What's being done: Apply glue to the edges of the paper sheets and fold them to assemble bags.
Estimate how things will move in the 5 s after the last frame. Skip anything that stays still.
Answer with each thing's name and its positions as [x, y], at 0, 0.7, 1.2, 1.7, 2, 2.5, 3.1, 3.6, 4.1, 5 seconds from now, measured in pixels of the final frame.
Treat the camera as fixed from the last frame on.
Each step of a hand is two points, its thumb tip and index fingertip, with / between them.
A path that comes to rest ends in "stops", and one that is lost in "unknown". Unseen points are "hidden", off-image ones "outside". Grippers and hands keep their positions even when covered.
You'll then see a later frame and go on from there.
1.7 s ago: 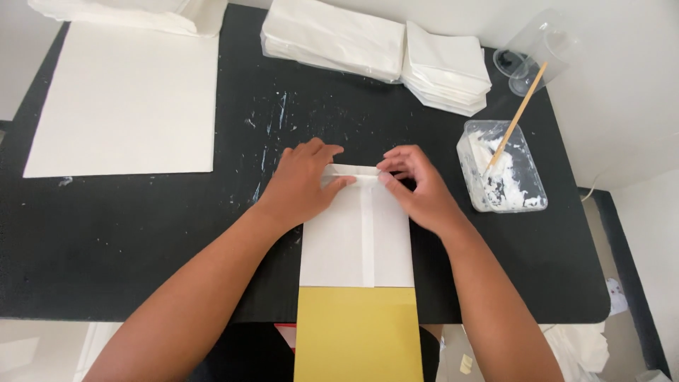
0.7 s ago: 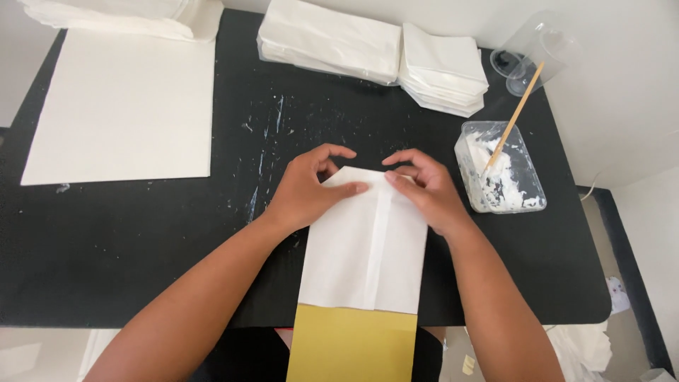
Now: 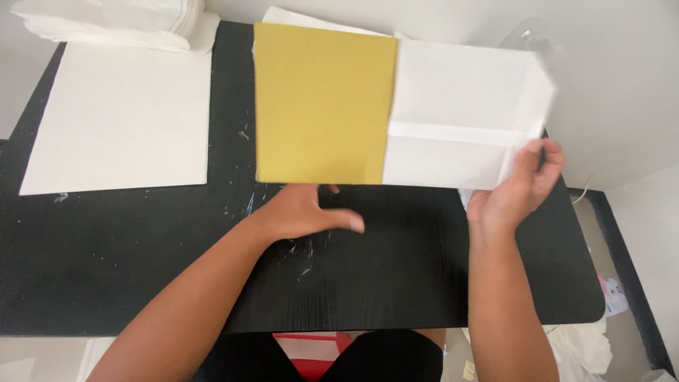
white paper bag: [467, 117] [430, 93] [410, 86] [417, 98] [426, 99] [500, 104] [498, 68] [453, 60] [445, 64] [445, 64]
yellow cardboard template: [331, 106] [283, 71] [250, 66] [265, 72] [267, 70] [241, 73] [272, 84] [227, 68] [251, 78] [397, 148]
left hand: [363, 223]/[339, 193] [284, 130]/[298, 130] [256, 108]/[275, 107] [267, 125]/[282, 123] [250, 114]/[269, 112] [159, 104]/[186, 93] [217, 129]/[226, 135] [214, 126]/[225, 131] [229, 125]/[240, 133] [277, 192]/[274, 133]
right hand: [534, 144]/[541, 140] [497, 139]/[491, 143] [505, 140]/[501, 137] [485, 143]/[479, 145] [495, 141]/[490, 144] [562, 153]/[557, 160] [509, 117]/[527, 95] [440, 73]/[468, 73] [435, 77]/[468, 63] [458, 118]/[449, 109]

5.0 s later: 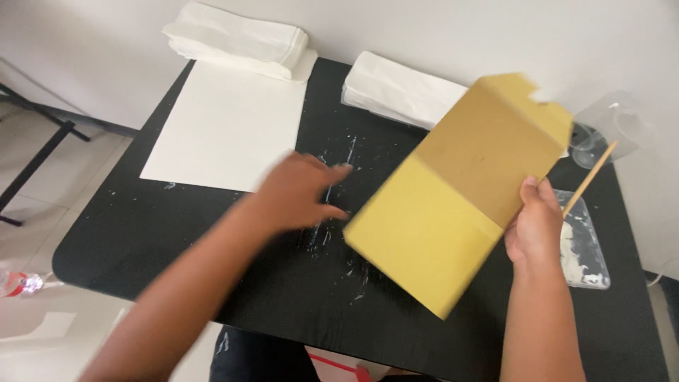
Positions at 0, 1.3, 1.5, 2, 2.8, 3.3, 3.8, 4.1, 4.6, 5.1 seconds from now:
yellow cardboard template: [458, 196] [417, 240] [407, 252] stops
white paper sheet: [228, 125] [197, 107] [186, 104] [157, 92] [165, 87] [110, 69] [163, 103] [258, 146] [386, 165] [477, 142]
left hand: [344, 218]/[350, 165] [250, 179]/[262, 160] [250, 176]/[262, 150] [247, 166]/[249, 143] [238, 160]/[246, 153] [200, 131]/[214, 133] [171, 150]/[188, 144] [251, 199]/[262, 203] [323, 186]/[316, 186] [357, 84]/[358, 94]
right hand: [529, 179]/[520, 170] [445, 191]/[467, 189] [443, 198]/[478, 178] [291, 101]/[284, 73] [284, 75]/[271, 66] [285, 64]/[278, 69] [282, 128]/[283, 105] [366, 139]/[363, 134] [485, 173]/[494, 179] [611, 202]/[662, 186]

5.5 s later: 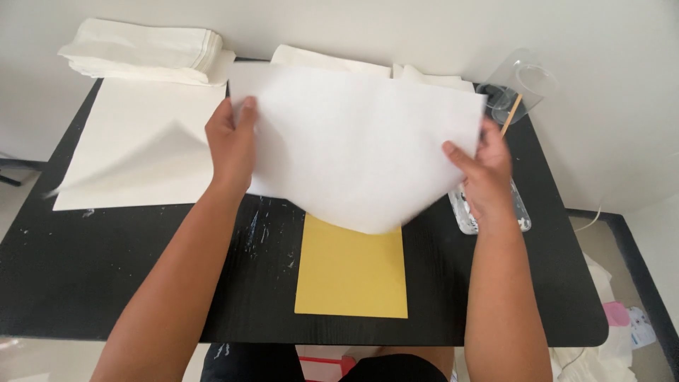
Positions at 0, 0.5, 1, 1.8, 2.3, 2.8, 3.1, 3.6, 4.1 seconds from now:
yellow cardboard template: [352, 260] [352, 260] [352, 220] [320, 287] [311, 258] [312, 259] [315, 254] stops
white paper sheet: [359, 143] [357, 160] [403, 83] [373, 126] [376, 181] [373, 187] [374, 195] [374, 195] [378, 202]
left hand: [249, 105]/[252, 107] [268, 108]/[269, 105] [337, 142]/[335, 117] [294, 193]/[295, 192] [280, 155]/[281, 158] [286, 164]/[290, 167] [293, 159]/[295, 164] [298, 158]/[302, 162] [298, 166]/[306, 161]
right hand: [444, 144]/[467, 119] [430, 146]/[439, 129] [502, 120]/[516, 105] [457, 135]/[477, 121] [402, 168]/[432, 133] [391, 179]/[397, 155] [386, 180]/[390, 160] [377, 186]/[389, 161] [381, 189]/[397, 162]

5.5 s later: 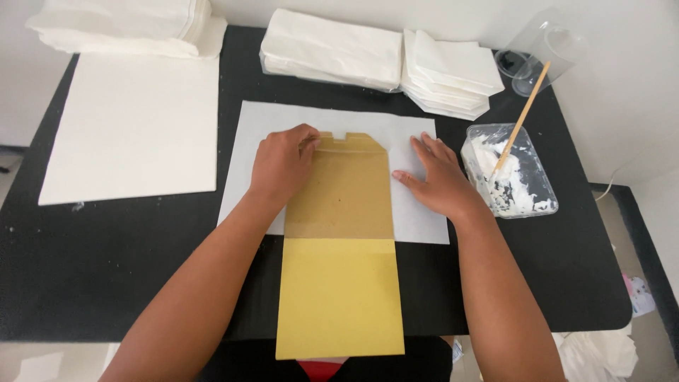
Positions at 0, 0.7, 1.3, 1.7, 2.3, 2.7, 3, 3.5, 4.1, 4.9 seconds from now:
yellow cardboard template: [339, 240] [337, 241] [336, 239] [337, 239] [334, 243] [335, 246] [333, 245] [332, 246] [332, 249] [341, 256]
white paper sheet: [401, 191] [401, 191] [260, 156] [260, 158] [265, 156] [264, 158] [259, 162] [261, 162] [271, 160] [277, 172]
left hand: [312, 145]/[318, 141] [350, 195]/[338, 152] [348, 193]/[337, 152] [347, 194]/[336, 152] [330, 178]/[334, 150] [344, 189]/[338, 151] [342, 189]/[336, 153] [343, 190]/[340, 146] [389, 167]/[390, 143] [342, 252]/[328, 197]
right hand: [398, 173]/[413, 141] [398, 174]/[412, 142] [400, 164]/[415, 135] [417, 163]/[425, 120] [346, 162]/[350, 132] [360, 161]/[359, 134] [397, 174]/[397, 145] [367, 264]/[381, 229] [369, 266]/[382, 232] [377, 274]/[391, 238]

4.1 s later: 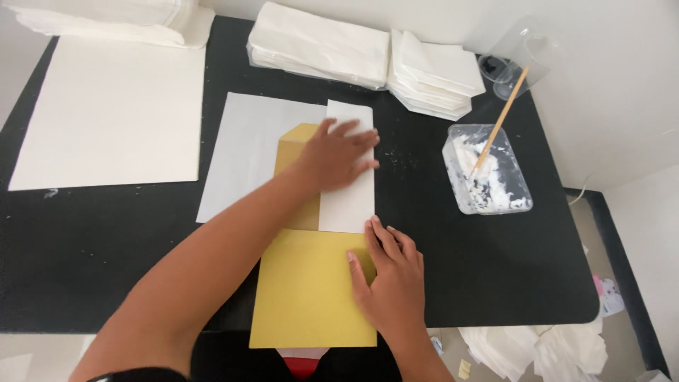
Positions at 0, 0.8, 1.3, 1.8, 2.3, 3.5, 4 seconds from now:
yellow cardboard template: [316, 240] [325, 246] [363, 266] [361, 262] stops
white paper sheet: [257, 151] [263, 162] [300, 174] [302, 179] [301, 170] stops
left hand: [375, 162]/[376, 138] [326, 244]/[314, 189] [369, 253]/[361, 199] [421, 212]/[419, 175] [412, 190]/[417, 159] [411, 218]/[418, 195] [409, 197]/[417, 166]
right hand: [352, 257]/[366, 224] [359, 265]/[374, 230] [399, 284]/[413, 245] [399, 284]/[405, 250] stops

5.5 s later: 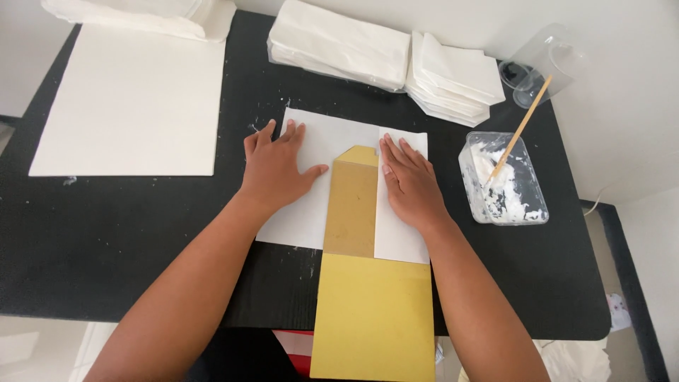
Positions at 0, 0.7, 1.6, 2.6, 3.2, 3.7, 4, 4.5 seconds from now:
white paper sheet: [313, 191] [314, 191] [315, 192] [319, 142] [315, 189] stops
left hand: [321, 168]/[301, 129] [317, 168]/[300, 133] [319, 171]/[298, 129] [359, 229]/[361, 176] [314, 164]/[299, 126] [313, 153]/[291, 114] [304, 152]/[294, 125] [315, 132]/[305, 111]
right hand: [387, 166]/[379, 142] [383, 167]/[379, 143] [384, 167]/[381, 142] [372, 168]/[379, 144] [381, 170]/[378, 143] [378, 168]/[378, 144] stops

